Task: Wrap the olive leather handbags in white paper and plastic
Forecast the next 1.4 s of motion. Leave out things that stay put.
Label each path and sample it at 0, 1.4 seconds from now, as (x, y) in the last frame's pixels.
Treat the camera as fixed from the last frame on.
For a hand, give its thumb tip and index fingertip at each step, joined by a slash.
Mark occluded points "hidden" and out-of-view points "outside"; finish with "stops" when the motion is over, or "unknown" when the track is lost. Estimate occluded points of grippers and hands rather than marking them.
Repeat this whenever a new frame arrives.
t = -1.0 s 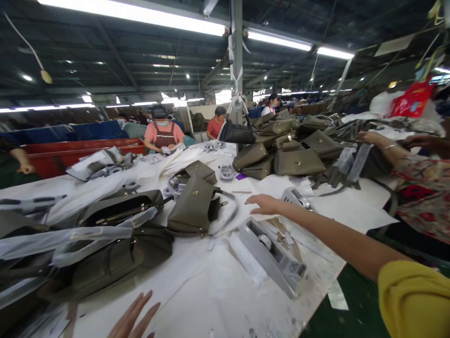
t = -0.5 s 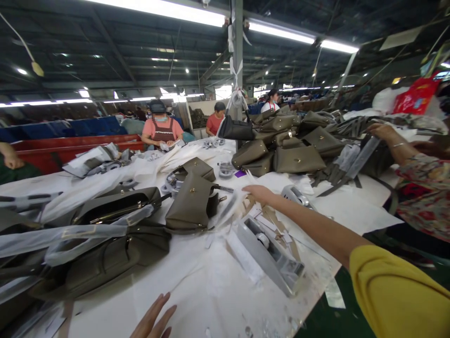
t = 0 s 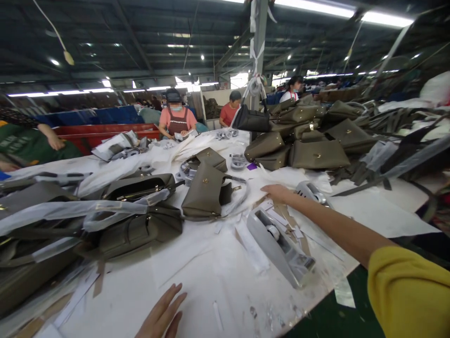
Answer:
left hand: (178, 315)/(188, 294) (189, 263)/(186, 249)
right hand: (266, 194)/(260, 190) (251, 227)/(241, 218)

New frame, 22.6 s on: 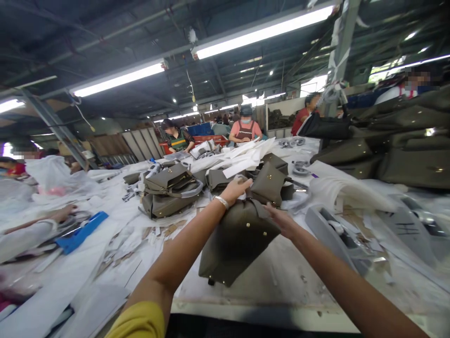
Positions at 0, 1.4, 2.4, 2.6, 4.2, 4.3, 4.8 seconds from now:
olive leather handbag: (238, 239) (230, 252) (230, 262) (236, 266) (237, 272) (237, 274) (235, 276)
left hand: (251, 176)/(248, 179) (214, 279)/(226, 257) (236, 291)/(239, 264) (235, 289)/(239, 262) (237, 293)/(237, 272) stops
right hand: (273, 202)/(262, 208) (253, 268)/(234, 256) (228, 258)/(235, 261) (237, 225)/(245, 233) unknown

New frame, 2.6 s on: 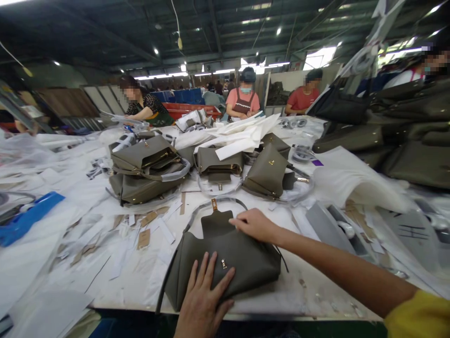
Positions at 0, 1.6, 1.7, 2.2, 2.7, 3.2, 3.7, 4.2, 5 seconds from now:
olive leather handbag: (225, 260) (226, 268) (226, 269) (224, 271) (221, 271) (223, 259) stops
white wrapping sheet: hidden hidden (209, 255) (211, 261) (215, 259) (219, 258) (221, 257) stops
left hand: (224, 294)/(232, 268) (228, 301)/(228, 277) (228, 300)/(227, 275) (229, 299)/(226, 273) (224, 307)/(224, 284) (217, 265)/(219, 245) (216, 268)/(217, 245) (216, 268)/(217, 245) (221, 280)/(221, 251)

